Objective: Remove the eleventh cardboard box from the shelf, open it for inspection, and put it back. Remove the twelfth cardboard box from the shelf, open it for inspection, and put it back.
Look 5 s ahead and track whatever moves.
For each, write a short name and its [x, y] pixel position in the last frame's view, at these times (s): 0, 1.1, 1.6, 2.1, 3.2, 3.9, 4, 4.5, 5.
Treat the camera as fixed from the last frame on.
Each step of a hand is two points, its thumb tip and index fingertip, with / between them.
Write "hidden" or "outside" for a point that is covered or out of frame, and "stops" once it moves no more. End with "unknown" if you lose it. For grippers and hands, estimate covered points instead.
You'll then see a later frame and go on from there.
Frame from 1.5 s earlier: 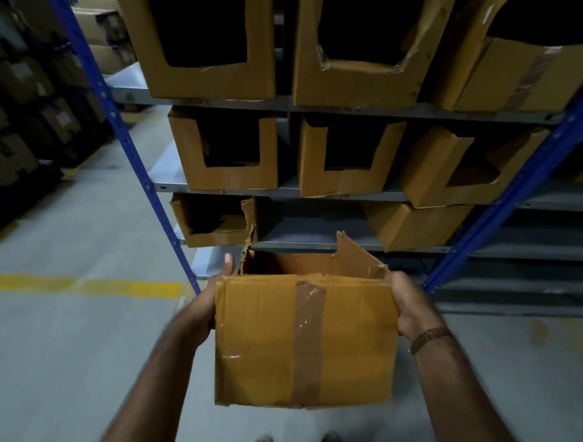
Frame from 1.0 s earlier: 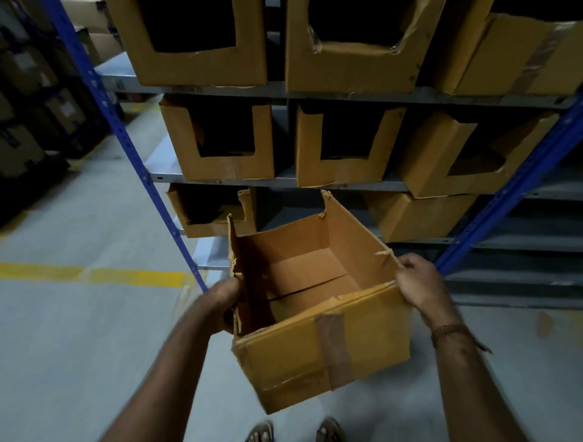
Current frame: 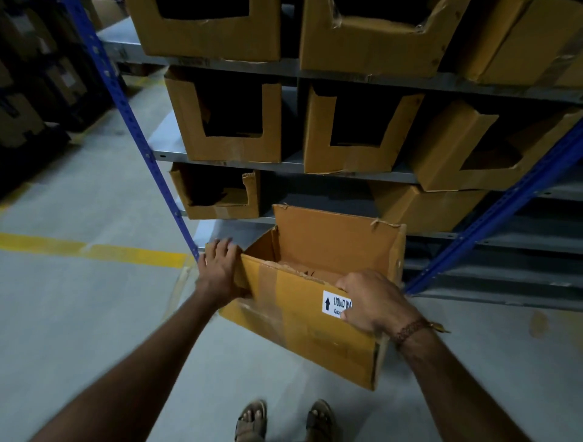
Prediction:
low open cardboard box with torn edges: [314, 287] [301, 272] [323, 281] [316, 260] [317, 234] [328, 214] [327, 213] [322, 206] [317, 205]
left hand: [252, 300]/[241, 254] [326, 303]/[309, 289] [267, 256]/[236, 246] [265, 249]/[262, 250] [281, 191]/[276, 199] [294, 194]/[287, 199] [294, 194]/[284, 199] [383, 201]/[380, 204] [418, 206]/[401, 196]
right hand: [343, 312]/[341, 303] [337, 302]/[330, 302] [377, 283]/[370, 280] [371, 256]/[369, 252] [360, 230]/[360, 240] [365, 212]/[366, 212] [373, 212]/[371, 211] [419, 212]/[417, 211] [454, 207]/[472, 206]

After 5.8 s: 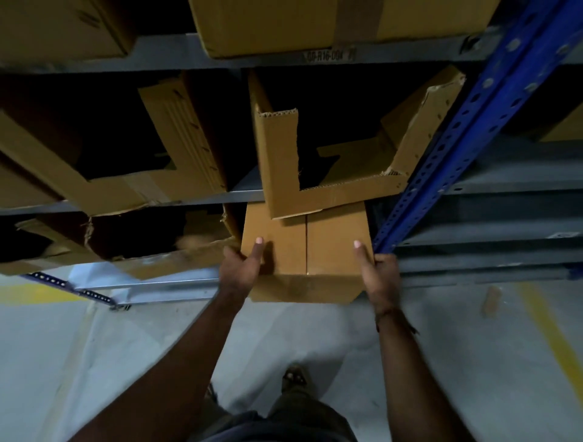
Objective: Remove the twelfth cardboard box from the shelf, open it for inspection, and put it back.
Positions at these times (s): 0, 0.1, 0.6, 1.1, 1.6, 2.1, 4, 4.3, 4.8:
long cardboard box with cut-out end: [306, 251] [300, 262] [298, 289] [286, 325] [259, 375] outside outside outside outside
left hand: [261, 239]/[245, 251] [254, 247]/[230, 261] [260, 282]/[226, 282] [239, 296]/[214, 298] [213, 342]/[190, 334] outside/[134, 386] outside outside outside/[34, 430]
right hand: [357, 242]/[367, 261] [352, 255]/[366, 259] [330, 278]/[346, 278] [319, 292]/[333, 298] [295, 356]/[310, 352] outside outside outside outside/[316, 427]

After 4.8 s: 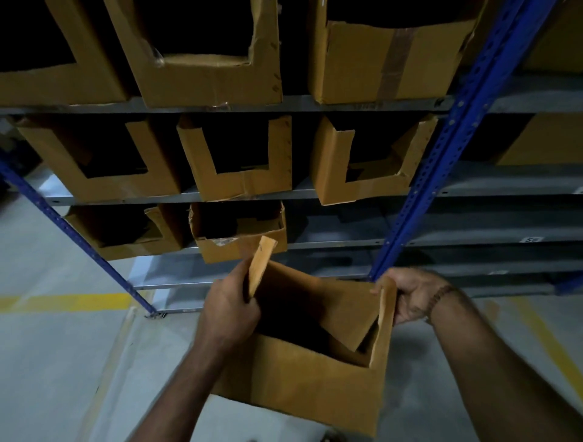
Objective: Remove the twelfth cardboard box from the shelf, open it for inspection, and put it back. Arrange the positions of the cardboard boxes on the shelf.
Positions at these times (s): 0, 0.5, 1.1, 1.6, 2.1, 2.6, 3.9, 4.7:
long cardboard box with cut-out end: [305, 342] [326, 348] [377, 308] [365, 275] [361, 262] [357, 226] [342, 187] hidden
left hand: [255, 296]/[254, 256] [263, 266]/[269, 310] [320, 315]/[327, 303] [324, 290]/[332, 283] [328, 268]/[326, 258] [333, 205]/[311, 211] outside outside
right hand: [374, 303]/[373, 303] [403, 339]/[393, 339] [459, 333]/[441, 321] [421, 290]/[412, 281] [417, 261]/[410, 286] [386, 227]/[397, 219] outside outside

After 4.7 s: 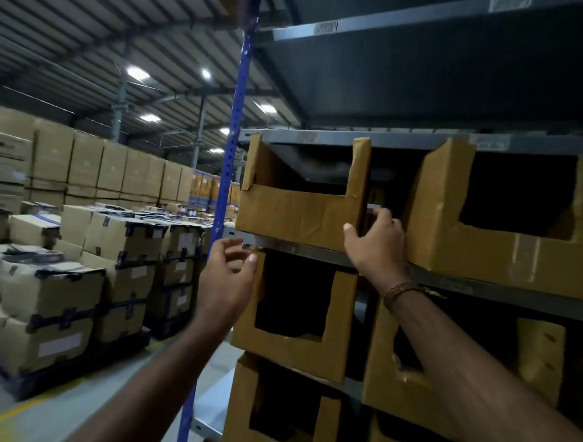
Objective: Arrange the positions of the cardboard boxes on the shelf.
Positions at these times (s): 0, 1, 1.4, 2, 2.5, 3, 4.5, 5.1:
cardboard bin with wide shallow cut-out: [305, 196] [293, 196] stops
stapled cardboard bin with square cut-out: [506, 219] [506, 219] [506, 219] [506, 219] [506, 219] [506, 219] [506, 219] [460, 219]
left hand: [252, 256]/[243, 239] [261, 226]/[249, 217] [260, 229]/[251, 221] [259, 230]/[252, 227] [258, 230]/[251, 229] [259, 230]/[250, 231] [375, 210]/[368, 209] [431, 264]/[410, 246]
right hand: [344, 222]/[373, 209] [309, 238]/[335, 250] [314, 238]/[339, 250] [315, 239]/[341, 245] [314, 240]/[341, 247] [316, 241]/[343, 249] [378, 214]/[381, 236] [511, 285]/[537, 289]

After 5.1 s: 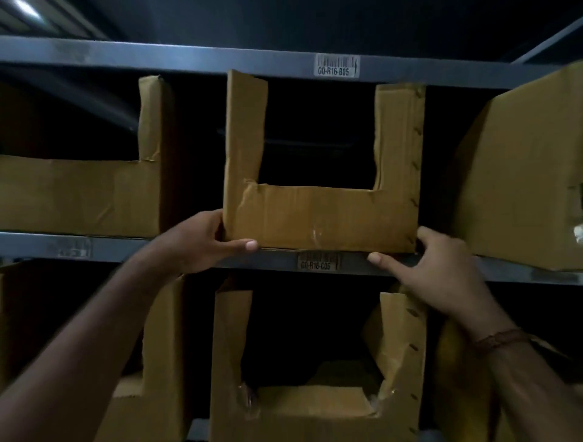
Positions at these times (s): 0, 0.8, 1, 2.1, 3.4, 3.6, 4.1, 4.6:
cardboard bin with narrow posts and clear tape: [524, 173] [524, 173] [524, 173] [524, 173] [544, 193] [555, 193] [582, 192] outside
left hand: [262, 250]/[254, 222] [260, 242]/[242, 230] [259, 242]/[242, 233] [398, 203]/[351, 151] [516, 259]/[455, 236] [514, 260]/[459, 241] [513, 254]/[460, 239] [469, 277]/[451, 268]
right hand: [372, 255]/[399, 252] [370, 248]/[401, 263] [371, 248]/[400, 259] [405, 234]/[414, 211] outside outside outside [548, 316]/outside

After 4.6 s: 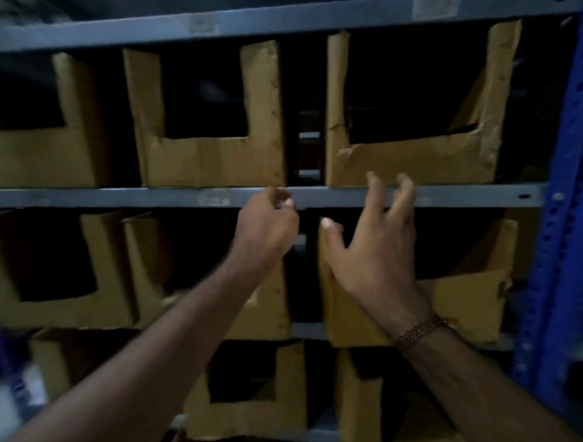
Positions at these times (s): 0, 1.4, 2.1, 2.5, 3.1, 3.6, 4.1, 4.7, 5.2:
cardboard bin with deep U cut-out: [62, 272] [76, 267] [82, 260] [82, 257] [74, 256] stops
stapled cardboard bin with taped folded lip: [200, 278] [200, 278] [200, 278] [200, 278] [200, 278] [200, 278] [231, 273] [250, 263] [242, 262]
left hand: [287, 195]/[289, 192] [27, 316]/[42, 296] [34, 306]/[41, 296] [36, 309]/[31, 302] [32, 309]/[12, 283] [18, 287]/[26, 285] [161, 333]/[159, 286] [187, 318]/[184, 294] [184, 313]/[179, 292]
right hand: [328, 218]/[376, 176] [76, 320]/[139, 288] [86, 308]/[136, 299] [94, 311]/[143, 313] [94, 310]/[141, 312] [98, 315]/[151, 290] [210, 300]/[247, 286] [249, 317]/[298, 297] [253, 321]/[294, 306]

